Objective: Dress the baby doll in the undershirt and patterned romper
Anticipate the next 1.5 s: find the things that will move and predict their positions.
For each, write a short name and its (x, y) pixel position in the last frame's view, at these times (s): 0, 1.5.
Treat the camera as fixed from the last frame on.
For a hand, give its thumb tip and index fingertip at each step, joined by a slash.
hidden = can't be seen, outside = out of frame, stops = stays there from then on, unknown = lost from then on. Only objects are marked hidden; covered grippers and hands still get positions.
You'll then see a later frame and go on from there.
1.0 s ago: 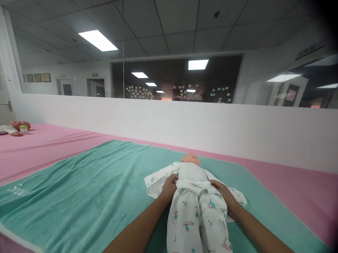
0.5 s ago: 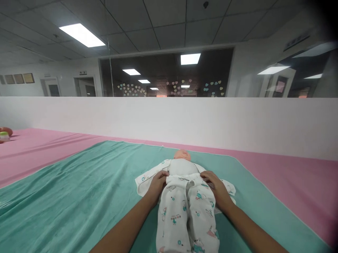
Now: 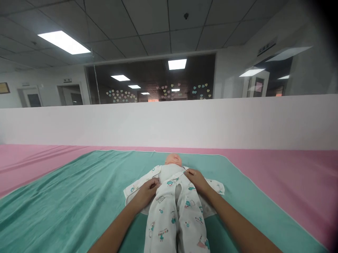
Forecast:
white patterned baby pants: (176, 207) (174, 199)
left hand: (162, 183)/(158, 190) (159, 169)/(159, 174)

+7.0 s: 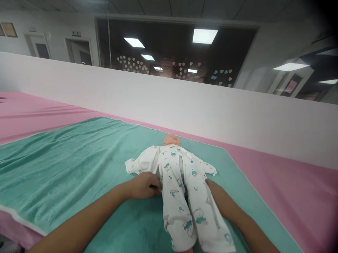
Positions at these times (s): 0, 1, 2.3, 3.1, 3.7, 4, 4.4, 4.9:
white patterned baby pants: (185, 193) (173, 200) (173, 200) (170, 211) (171, 210) (168, 209) (170, 199) (171, 198)
white patterned baby shirt: (151, 160) (154, 162) (174, 163) (173, 166) stops
left hand: (160, 193)/(162, 197) (145, 156)/(141, 153) (169, 155)/(173, 150) (169, 187)/(169, 179) (167, 222)/(167, 218) outside/(160, 241) (159, 235)/(158, 242) (164, 249)/(161, 243)
right hand: (205, 191)/(206, 192) (209, 178)/(208, 178) (187, 156)/(185, 146) (185, 191)/(187, 195) (191, 200)/(194, 203) outside/(184, 247) (167, 242)/(169, 239) (173, 249)/(170, 240)

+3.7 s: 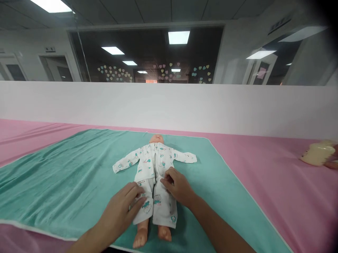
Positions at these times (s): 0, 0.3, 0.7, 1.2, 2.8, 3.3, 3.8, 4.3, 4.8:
white patterned baby pants: (156, 197) (153, 197) (153, 190) (154, 190) (152, 194) (154, 196) stops
left hand: (143, 201)/(144, 199) (137, 226)/(140, 216) (130, 206)/(133, 212) (137, 216)/(136, 213) (149, 230)/(154, 217) (158, 222)/(154, 230) (137, 165)/(138, 171) (152, 145)/(151, 147) (155, 140)/(154, 142)
right hand: (163, 182)/(166, 184) (155, 222)/(156, 214) (142, 213)/(143, 210) (142, 213)/(140, 208) unknown

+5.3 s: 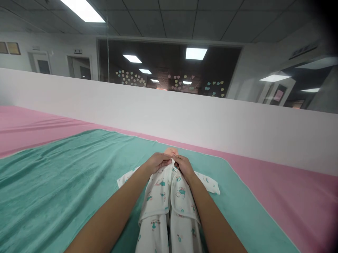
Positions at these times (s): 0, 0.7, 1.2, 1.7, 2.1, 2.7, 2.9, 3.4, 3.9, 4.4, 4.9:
left hand: (172, 157)/(172, 158) (175, 158)/(172, 161) (173, 161)/(172, 161) (174, 161)/(172, 160) (173, 161)/(171, 159) (171, 163)/(171, 161) (172, 162)/(172, 160) (170, 160)/(172, 161) (166, 168)/(173, 168) (171, 173)/(173, 173) (172, 170)/(173, 173)
right hand: (173, 155)/(175, 163) (172, 161)/(175, 159) (172, 161)/(174, 160) (173, 162)/(173, 161) (173, 162)/(173, 161) (173, 162)/(173, 161) (173, 162)/(174, 161) (174, 162)/(173, 160) (173, 172)/(175, 171) (176, 174)/(173, 178) (175, 174)/(174, 175)

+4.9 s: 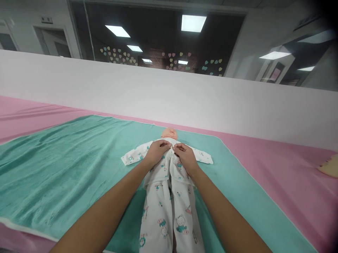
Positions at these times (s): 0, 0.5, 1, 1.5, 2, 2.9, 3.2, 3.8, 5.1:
left hand: (171, 145)/(172, 147) (171, 146)/(171, 147) (172, 148)/(171, 149) (167, 149)/(168, 145) (169, 147)/(171, 145) (170, 161)/(170, 161) (171, 159)/(168, 162) (174, 155)/(172, 159) (173, 159)/(174, 159)
right hand: (174, 148)/(173, 149) (176, 148)/(174, 149) (172, 151)/(175, 149) (172, 153)/(174, 148) (172, 152)/(173, 151) (177, 159)/(177, 162) (177, 159)/(177, 162) stops

